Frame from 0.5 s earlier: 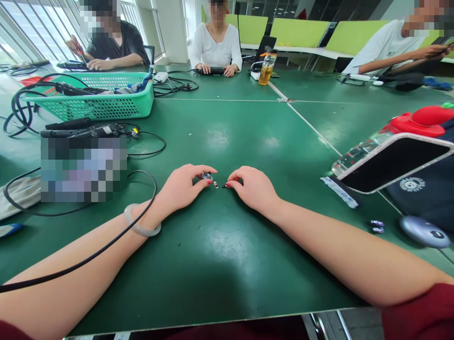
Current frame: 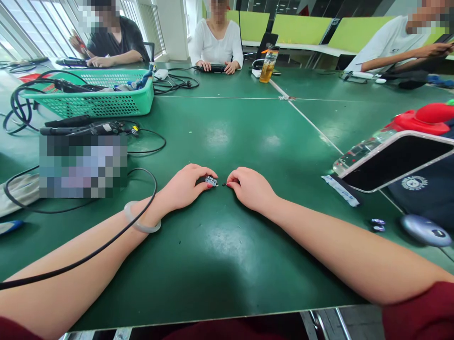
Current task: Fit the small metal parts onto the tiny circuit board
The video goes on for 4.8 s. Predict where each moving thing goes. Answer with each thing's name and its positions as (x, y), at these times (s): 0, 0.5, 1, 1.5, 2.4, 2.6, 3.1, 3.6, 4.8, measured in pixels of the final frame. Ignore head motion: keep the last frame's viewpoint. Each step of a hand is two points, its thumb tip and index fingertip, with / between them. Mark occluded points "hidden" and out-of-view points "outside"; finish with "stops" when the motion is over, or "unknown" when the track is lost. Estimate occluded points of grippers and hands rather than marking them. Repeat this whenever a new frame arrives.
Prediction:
tiny circuit board: (211, 180) (212, 181) (214, 189) (210, 177) stops
left hand: (212, 183)/(217, 178) (214, 185)/(216, 177) (218, 196)/(219, 186) (212, 184)/(212, 175) stops
right hand: (229, 183)/(229, 187) (228, 181)/(230, 185) (220, 187)/(218, 192) (219, 192)/(217, 192) (222, 186)/(222, 190) (224, 185)/(223, 189) (225, 185)/(223, 189) (230, 181)/(224, 188) (222, 191)/(222, 193)

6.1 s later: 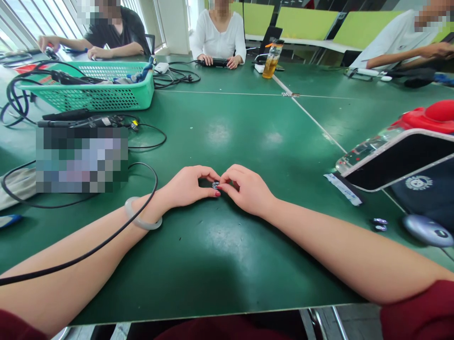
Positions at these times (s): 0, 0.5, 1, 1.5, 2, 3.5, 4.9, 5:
tiny circuit board: (215, 185) (217, 185) (215, 182) (216, 183) (216, 179) (213, 175) (215, 180) (214, 181)
left hand: (219, 194)/(220, 184) (219, 193)/(221, 182) (216, 190)/(218, 180) (219, 193)/(220, 180) (220, 188)/(220, 177) (217, 182)/(215, 172) (219, 189)/(218, 179) (219, 188)/(218, 179)
right hand: (221, 184)/(222, 187) (228, 175)/(229, 182) (231, 185)/(232, 188) (223, 185)/(225, 187) (222, 185)/(221, 181) (227, 180)/(228, 183) (223, 177)/(221, 181) (223, 177)/(220, 180)

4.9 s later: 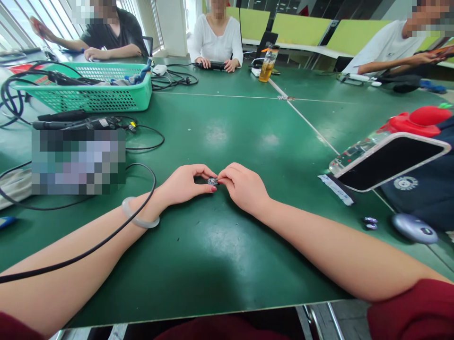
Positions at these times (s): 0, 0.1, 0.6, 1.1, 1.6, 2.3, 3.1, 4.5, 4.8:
tiny circuit board: (212, 181) (212, 182) (211, 177) (210, 180) (209, 174) (207, 171) (216, 177) (214, 173) (211, 179)
left hand: (217, 190)/(215, 180) (216, 189)/(215, 180) (215, 184)/(214, 175) (214, 186)/(214, 178) (214, 182)/(213, 173) (214, 179)/(210, 168) (221, 185)/(219, 177) (222, 178)/(224, 167) (215, 176)/(220, 168)
right hand: (220, 178)/(218, 182) (220, 178)/(218, 181) (223, 180)/(219, 175) (220, 180)/(218, 183) (212, 182)/(215, 181) (219, 185)/(221, 187) (224, 173)/(222, 177) (216, 178)/(220, 174) (210, 183)/(216, 181)

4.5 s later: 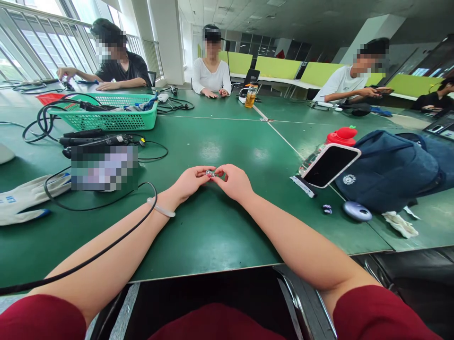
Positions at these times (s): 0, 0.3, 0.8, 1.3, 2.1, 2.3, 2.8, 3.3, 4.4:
left hand: (216, 176)/(218, 170) (210, 176)/(214, 171) (152, 166)/(156, 163) unknown
right hand: (211, 178)/(214, 176) (207, 182)/(211, 181) (220, 176)/(217, 178) (221, 177)/(218, 180) (220, 179)/(218, 182) (219, 180)/(217, 183) (216, 185)/(214, 181) (217, 182)/(213, 182) (213, 174)/(212, 174)

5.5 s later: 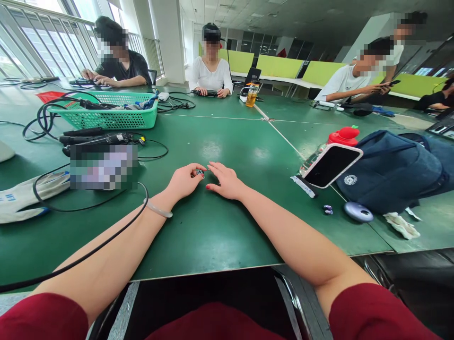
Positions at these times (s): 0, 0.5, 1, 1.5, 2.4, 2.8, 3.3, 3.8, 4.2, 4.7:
tiny circuit board: (198, 172) (199, 171) (204, 176) (205, 179) (209, 179) (208, 179) (209, 178) (205, 175) stops
left hand: (203, 175)/(205, 171) (205, 174)/(205, 170) (206, 179)/(210, 174) (207, 181)/(210, 176) (214, 186)/(207, 178) (216, 186)/(207, 178) (214, 184)/(206, 177) (208, 182)/(203, 175) stops
right hand: (206, 185)/(206, 166) (221, 178)/(213, 165) (219, 185)/(219, 186) (222, 173)/(220, 177) (213, 175)/(210, 177) (210, 179)/(209, 179) (212, 176)/(211, 175) (211, 186)/(209, 186) (212, 184)/(213, 186) (212, 184)/(213, 186)

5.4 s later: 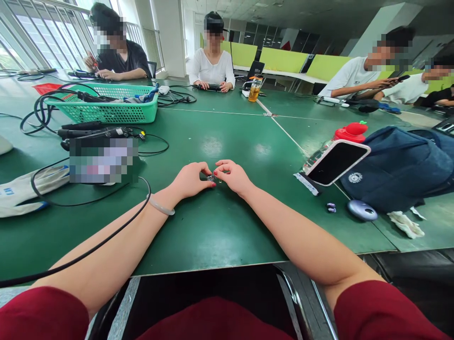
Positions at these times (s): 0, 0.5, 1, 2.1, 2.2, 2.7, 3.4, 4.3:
tiny circuit board: (211, 178) (211, 177) (211, 177) (202, 168) (203, 169) (207, 170) stops
left hand: (216, 183)/(209, 177) (218, 184)/(210, 178) (218, 183)/(210, 177) (208, 172)/(200, 168) (208, 172)/(200, 169) (213, 176)/(203, 171) (212, 170)/(204, 168) (213, 175)/(205, 170)
right hand: (213, 172)/(213, 175) (211, 174)/(213, 178) (210, 174)/(213, 177) (210, 179)/(208, 181) (212, 175)/(209, 177) (212, 171)/(209, 173) (216, 168)/(210, 167) (218, 180)/(220, 183)

